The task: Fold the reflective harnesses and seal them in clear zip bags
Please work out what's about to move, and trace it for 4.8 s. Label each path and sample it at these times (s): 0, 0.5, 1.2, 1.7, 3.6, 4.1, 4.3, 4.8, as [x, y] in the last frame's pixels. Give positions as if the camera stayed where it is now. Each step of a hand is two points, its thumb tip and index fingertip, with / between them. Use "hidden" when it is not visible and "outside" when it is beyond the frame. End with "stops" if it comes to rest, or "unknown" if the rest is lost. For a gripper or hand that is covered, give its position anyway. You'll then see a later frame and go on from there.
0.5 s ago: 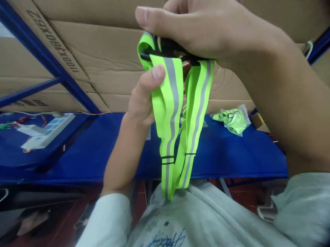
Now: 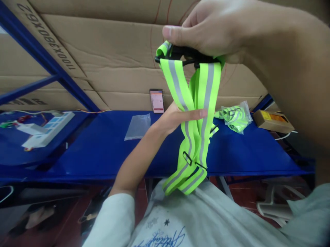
neon yellow reflective harness with black buckle: [191, 106] [188, 116] [190, 113] [197, 124] [201, 125] [200, 123] [201, 121] [194, 114]
left hand: [214, 112]/[213, 104] [200, 127]/[198, 118] [211, 118]/[209, 104] [210, 138]/[207, 126] [192, 135]/[198, 118] [216, 128]/[217, 123] [218, 134]/[218, 124] [207, 128]/[211, 119]
right hand: [156, 29]/[183, 57] [181, 72]/[188, 89] unknown

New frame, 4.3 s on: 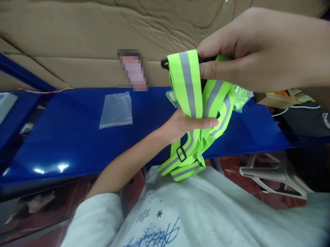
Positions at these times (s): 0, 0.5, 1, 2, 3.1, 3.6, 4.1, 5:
neon yellow reflective harness with black buckle: [196, 103] [185, 91] [188, 101] [180, 118] [192, 123] [190, 125] [176, 125] [180, 118]
left hand: [221, 122]/[220, 105] [207, 118]/[213, 99] [208, 126]/[199, 118] [183, 146]/[181, 75] [203, 139]/[196, 137] [201, 138]/[196, 130] unknown
right hand: [197, 70]/[200, 85] [189, 58]/[189, 76] [202, 72]/[221, 78] [204, 98]/[180, 89] unknown

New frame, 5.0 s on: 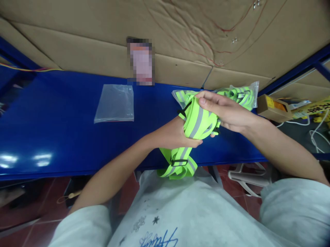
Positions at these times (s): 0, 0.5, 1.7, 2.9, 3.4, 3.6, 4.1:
neon yellow reflective harness with black buckle: [196, 125] [188, 122] [202, 129] [192, 135] [192, 132] [192, 134] [203, 115]
left hand: [202, 143]/[206, 134] [200, 137]/[199, 127] [207, 147]/[203, 139] [202, 149]/[193, 144] [202, 143]/[198, 134] [201, 143]/[197, 136] [207, 141]/[204, 136]
right hand: [196, 102]/[193, 108] [183, 137]/[184, 100] [208, 100]/[201, 109] [191, 133]/[191, 111] [191, 125]/[189, 119] [188, 133]/[188, 121] [202, 101]/[205, 97]

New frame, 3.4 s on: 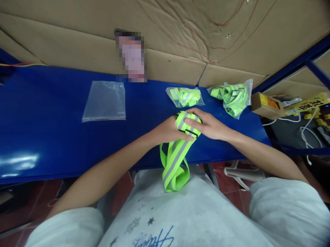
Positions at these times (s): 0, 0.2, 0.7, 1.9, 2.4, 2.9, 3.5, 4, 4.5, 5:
neon yellow reflective harness with black buckle: [186, 130] [186, 132] [196, 113] [198, 113] [202, 106] [213, 111] [225, 99] [219, 106] [207, 108] [217, 101]
left hand: [195, 141]/[192, 132] [195, 141]/[191, 134] [200, 139]/[198, 134] [199, 139]/[201, 121] [189, 116]/[175, 124] [181, 118]/[175, 124] [169, 116]/[173, 110] [177, 130]/[172, 123] [201, 120]/[193, 93] [193, 115]/[185, 97]
right hand: [184, 123]/[183, 117] [181, 131]/[181, 119] [194, 98]/[197, 94] [198, 91]/[201, 85] [201, 90]/[204, 78] [225, 74]/[215, 82] [252, 62]/[236, 66] [242, 67]/[226, 74] [216, 82]/[210, 79] [226, 84]/[220, 76]

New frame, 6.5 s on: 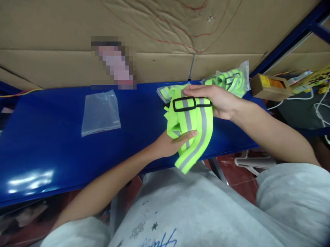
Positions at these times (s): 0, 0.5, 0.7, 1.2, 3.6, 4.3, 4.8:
neon yellow reflective harness with black buckle: [190, 120] [183, 132] [180, 131] [179, 123] [174, 113] stops
left hand: [199, 133]/[198, 132] [191, 139]/[190, 134] [195, 144]/[192, 137] [188, 140]/[187, 134] [183, 132]/[183, 124] [183, 129]/[183, 128] [168, 114]/[169, 93]
right hand: [180, 97]/[181, 102] [178, 137]/[169, 115] [174, 130]/[171, 112] [172, 118]/[171, 111] [173, 125]/[169, 106] [178, 107]/[172, 104] [176, 117]/[173, 102]

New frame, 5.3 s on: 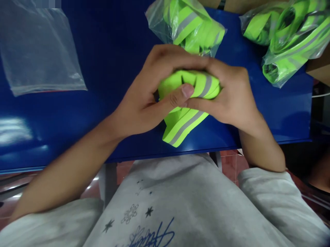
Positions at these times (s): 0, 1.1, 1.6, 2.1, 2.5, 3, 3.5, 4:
neon yellow reflective harness with black buckle: [186, 99] [195, 75] [186, 101] [178, 99] [183, 92] [185, 92] [187, 82] [193, 78]
left hand: [192, 90]/[208, 70] [203, 121]/[197, 89] [203, 139]/[201, 125] [196, 131]/[194, 113] [196, 126]/[192, 115] [191, 127]/[197, 90] [200, 112]/[188, 61] [195, 109]/[188, 74]
right hand: [180, 103]/[187, 75] [189, 91]/[190, 54] [189, 64]/[182, 89] [167, 131]/[157, 75] [173, 105]/[164, 70] [181, 93]/[174, 67] [197, 65]/[183, 65] [185, 76]/[189, 63]

